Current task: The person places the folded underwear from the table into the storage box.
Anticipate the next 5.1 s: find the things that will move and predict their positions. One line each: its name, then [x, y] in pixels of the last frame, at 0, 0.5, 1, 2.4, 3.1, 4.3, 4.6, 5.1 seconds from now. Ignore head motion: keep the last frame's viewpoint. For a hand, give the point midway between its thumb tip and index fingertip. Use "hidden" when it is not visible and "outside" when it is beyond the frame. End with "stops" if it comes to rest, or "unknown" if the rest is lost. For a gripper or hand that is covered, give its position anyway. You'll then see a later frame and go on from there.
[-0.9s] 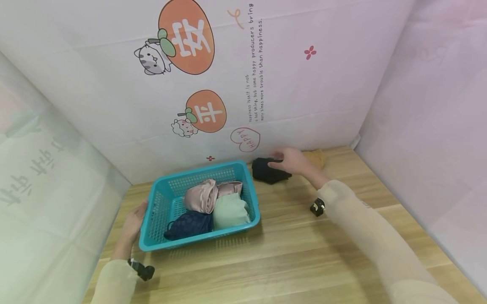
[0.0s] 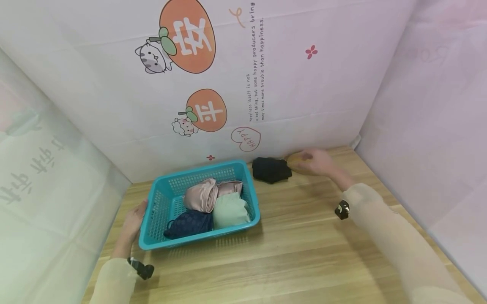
mustard yellow folded underwear: [300, 164] [300, 164] [300, 164] [306, 155] [299, 154] [298, 152] [297, 150] [293, 149]
right hand: [302, 160] [314, 161] [319, 159] [319, 160] [313, 165] [309, 164] [309, 163] [304, 161]

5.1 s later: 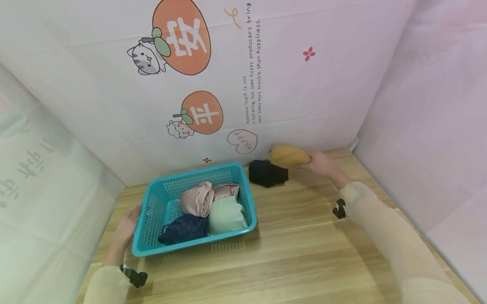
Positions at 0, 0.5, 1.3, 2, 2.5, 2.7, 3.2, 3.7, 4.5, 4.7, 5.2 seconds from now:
mustard yellow folded underwear: [290, 157] [281, 156] [264, 156] [246, 158] [234, 160] [229, 162] [214, 166] [201, 168] [185, 175] [181, 177] [173, 181]
right hand: [302, 164] [294, 163] [278, 164] [261, 165] [249, 167] [244, 168] [232, 171] [219, 173] [205, 178] [202, 179] [193, 181]

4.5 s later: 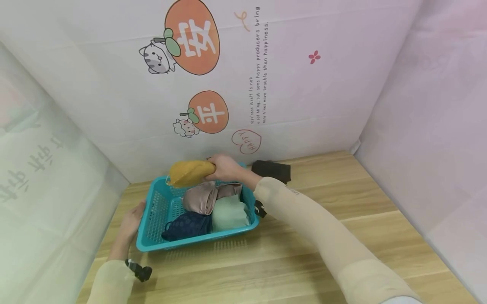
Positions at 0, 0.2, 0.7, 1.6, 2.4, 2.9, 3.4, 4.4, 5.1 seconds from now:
mustard yellow folded underwear: [190, 173] [186, 175] [177, 179] [181, 196] stops
right hand: [210, 176] [206, 177] [198, 179] [187, 183] [204, 182] [217, 178] [230, 172] [254, 166] [274, 162]

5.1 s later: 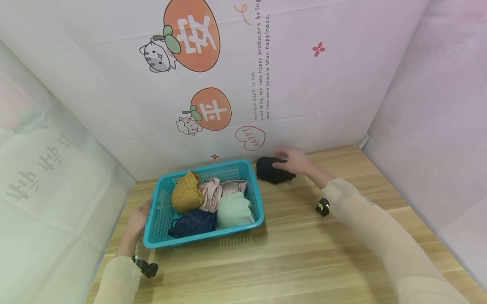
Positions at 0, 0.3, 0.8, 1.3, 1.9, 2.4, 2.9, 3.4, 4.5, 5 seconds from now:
right hand: [278, 159] [282, 159] [285, 161] [284, 163] [282, 165] [281, 168] [280, 169] [282, 172] [284, 167] [286, 166]

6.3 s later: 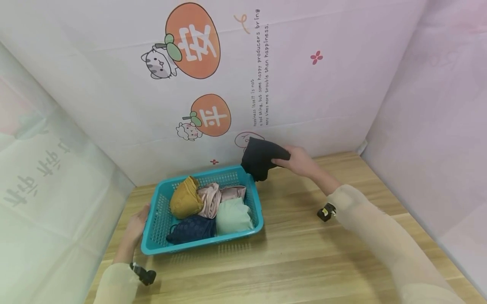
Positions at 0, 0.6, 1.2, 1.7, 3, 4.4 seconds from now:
black folded underwear: [262, 157] [246, 160] [228, 168] [209, 179] [174, 201] [183, 227]
right hand: [277, 156] [262, 159] [245, 164] [228, 174] [194, 196] [190, 225]

